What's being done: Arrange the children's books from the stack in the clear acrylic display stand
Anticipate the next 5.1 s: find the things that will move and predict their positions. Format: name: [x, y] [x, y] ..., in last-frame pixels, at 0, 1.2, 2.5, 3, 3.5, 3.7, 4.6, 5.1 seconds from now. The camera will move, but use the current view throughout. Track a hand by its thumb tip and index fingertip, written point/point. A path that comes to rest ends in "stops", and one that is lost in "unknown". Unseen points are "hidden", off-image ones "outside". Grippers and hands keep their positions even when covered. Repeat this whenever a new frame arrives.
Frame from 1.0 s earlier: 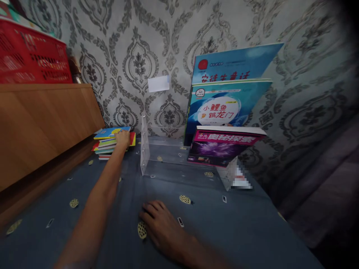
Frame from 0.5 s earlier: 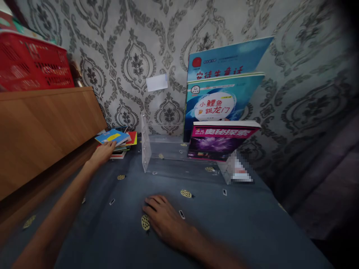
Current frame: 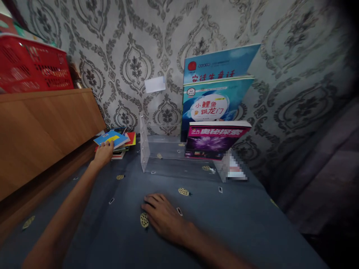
blue book with yellow heart on cover: [112, 140] [122, 184] [180, 229] [189, 221] [189, 220] [190, 221] [192, 222] [193, 218]
left hand: [110, 148]/[113, 143] [112, 173]/[113, 168] [176, 193]/[180, 186] [180, 187]/[185, 182] [177, 185]/[181, 181] [177, 185]/[181, 181] [191, 205]/[190, 200] outside/[221, 239]
right hand: [147, 215]/[142, 210] [159, 217]/[153, 214] [185, 200]/[178, 192] [195, 193]/[187, 186] [201, 190]/[194, 183] [204, 190]/[196, 182] [209, 200]/[199, 194] [207, 204]/[196, 198]

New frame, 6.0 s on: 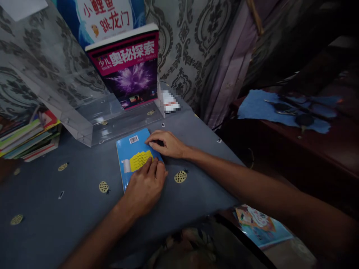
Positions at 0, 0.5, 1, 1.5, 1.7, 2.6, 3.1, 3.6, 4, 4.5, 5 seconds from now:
blue book with yellow heart on cover: [140, 160] [138, 161] [138, 161] [139, 159] [140, 159] [140, 161] [127, 149] [126, 141] [131, 158] [139, 162] [139, 159]
left hand: [164, 171]/[163, 166] [159, 168]/[159, 169] [160, 168]/[160, 171] [160, 169]/[159, 169] [159, 168]/[158, 170] [114, 169]/[125, 154] [111, 153]/[119, 150] [91, 132]/[112, 131] [112, 132]/[124, 135] [126, 149]/[125, 144] [155, 192]/[154, 172]
right hand: [150, 144]/[144, 145] [153, 146]/[144, 149] [161, 165]/[148, 159] [159, 172]/[147, 161] [160, 171]/[148, 161] [158, 169]/[146, 160] [142, 146]/[138, 146] [134, 117]/[126, 123] [139, 126]/[136, 132] [145, 134]/[149, 133] [151, 135]/[149, 127]

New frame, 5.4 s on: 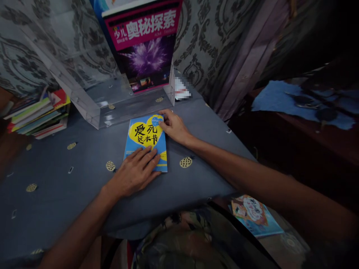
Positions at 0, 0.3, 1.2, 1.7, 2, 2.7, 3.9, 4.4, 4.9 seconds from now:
blue book with yellow heart on cover: [146, 142] [146, 142] [146, 142] [146, 145] [146, 146] [147, 148] [134, 125] [135, 122] [137, 124]
left hand: [159, 171]/[162, 157] [157, 170]/[162, 159] [158, 171]/[161, 161] [139, 145]/[138, 132] [138, 133]/[136, 124] [132, 127]/[128, 124] [127, 123]/[122, 119] unknown
right hand: [159, 122]/[156, 115] [159, 125]/[156, 119] [157, 153]/[147, 131] [152, 157]/[146, 131] [153, 144]/[153, 123] [147, 156]/[148, 130] [154, 118]/[152, 115] [152, 123]/[153, 115] [161, 109]/[155, 110]

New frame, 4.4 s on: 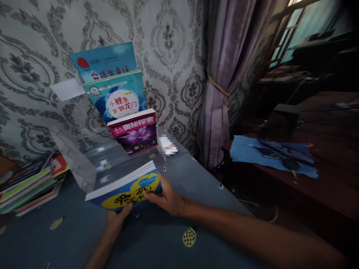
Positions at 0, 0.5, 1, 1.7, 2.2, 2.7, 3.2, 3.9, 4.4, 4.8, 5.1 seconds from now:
blue book with yellow heart on cover: [127, 194] [130, 193] [136, 162] [130, 123] [130, 122] [130, 125] [130, 128] [133, 133] stops
right hand: [144, 194]/[144, 183] [150, 181]/[146, 179] [154, 146]/[154, 156] [151, 113]/[152, 124] [147, 115]/[144, 119] [145, 116]/[146, 123] [144, 117]/[145, 123] [150, 121]/[149, 122] [151, 127]/[150, 127] [151, 129]/[150, 130] [150, 130]/[149, 126]

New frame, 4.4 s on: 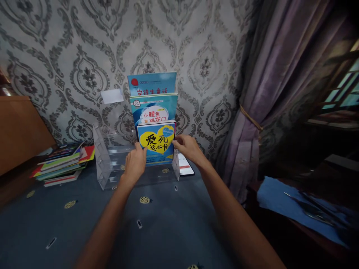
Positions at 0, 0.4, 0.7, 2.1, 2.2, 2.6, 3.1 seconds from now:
left hand: [145, 149]/[140, 149] [143, 148]/[140, 150] [143, 149]/[140, 150] [145, 150]/[143, 150] [145, 150]/[143, 150] [146, 148]/[142, 142] [146, 148]/[143, 139]

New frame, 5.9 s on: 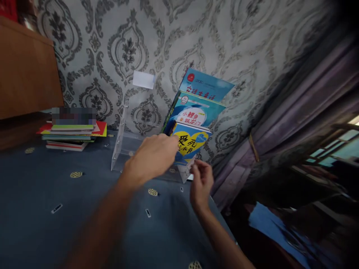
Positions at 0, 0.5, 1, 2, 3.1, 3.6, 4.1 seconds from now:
blue book with yellow heart on cover: [187, 146] [185, 145] [185, 145] [185, 145] [195, 146] stops
left hand: [175, 149]/[176, 150] [163, 143]/[167, 140] [165, 148]/[168, 146] [165, 148]/[169, 148] [181, 150]/[178, 147] [173, 155]/[169, 152] [123, 126]/[113, 131]
right hand: [194, 164]/[194, 160] [207, 147]/[200, 144] unknown

